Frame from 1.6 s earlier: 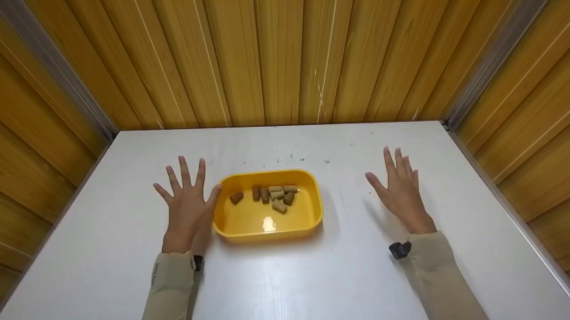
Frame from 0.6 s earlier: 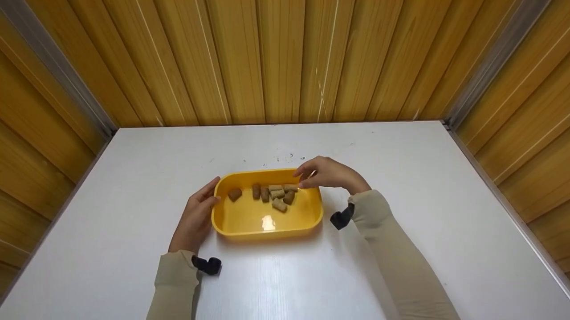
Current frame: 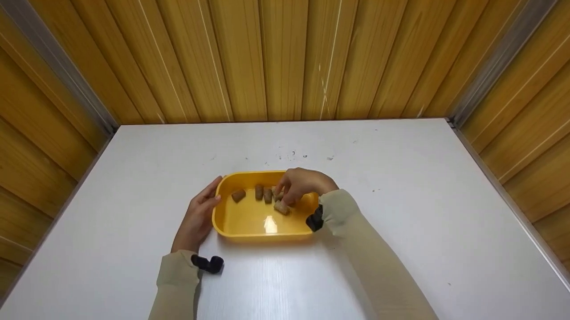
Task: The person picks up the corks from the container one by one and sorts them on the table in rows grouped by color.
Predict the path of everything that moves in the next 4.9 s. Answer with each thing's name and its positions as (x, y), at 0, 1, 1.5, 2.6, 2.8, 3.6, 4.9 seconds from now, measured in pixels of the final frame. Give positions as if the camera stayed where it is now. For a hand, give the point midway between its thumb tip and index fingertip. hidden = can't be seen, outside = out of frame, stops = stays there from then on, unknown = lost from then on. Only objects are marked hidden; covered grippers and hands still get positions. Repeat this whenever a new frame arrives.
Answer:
light tan cork: (281, 208) (283, 211) (280, 210) (291, 183) (298, 180) (325, 171) (342, 185)
right hand: (285, 204) (285, 214) (281, 211) (295, 187) (302, 184) (329, 176) (347, 188)

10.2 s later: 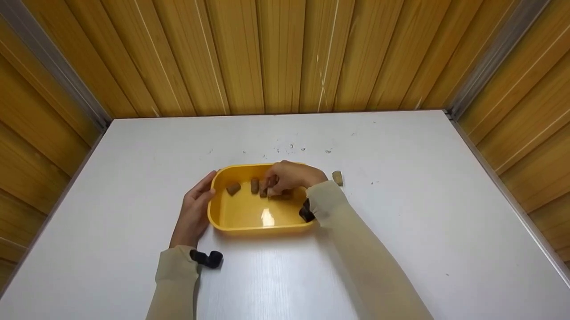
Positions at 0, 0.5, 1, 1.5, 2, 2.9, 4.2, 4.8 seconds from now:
light tan cork: (273, 192) (272, 186) (277, 178) (288, 168) (310, 162) (339, 170) (346, 177) (346, 177)
right hand: (272, 196) (272, 192) (282, 182) (294, 173) (315, 166) (345, 173) (353, 180) (351, 180)

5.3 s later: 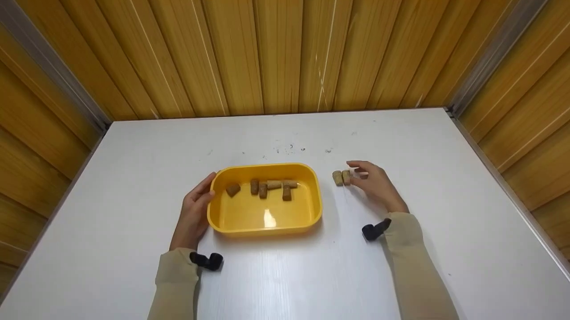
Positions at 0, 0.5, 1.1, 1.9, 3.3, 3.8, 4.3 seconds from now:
right hand: (353, 174) (343, 162) (316, 163) (283, 178) (278, 193) (274, 197) (271, 197)

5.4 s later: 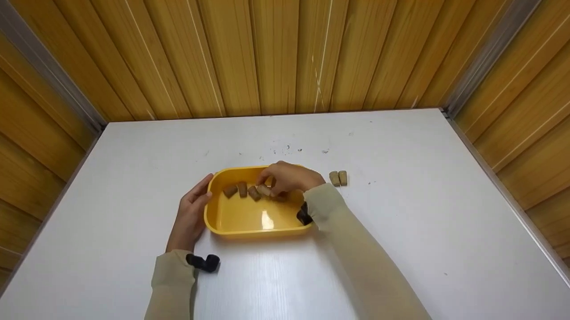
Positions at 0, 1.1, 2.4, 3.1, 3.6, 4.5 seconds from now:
light tan cork: (264, 190) (280, 171) (336, 169) (351, 175) stops
right hand: (269, 193) (285, 175) (341, 173) (358, 178) stops

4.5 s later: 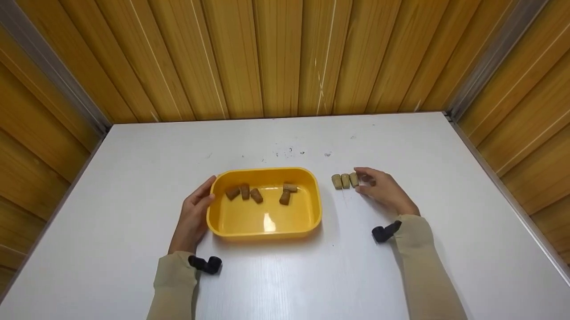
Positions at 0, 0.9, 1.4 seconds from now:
right hand: (361, 182) (362, 169) (344, 164)

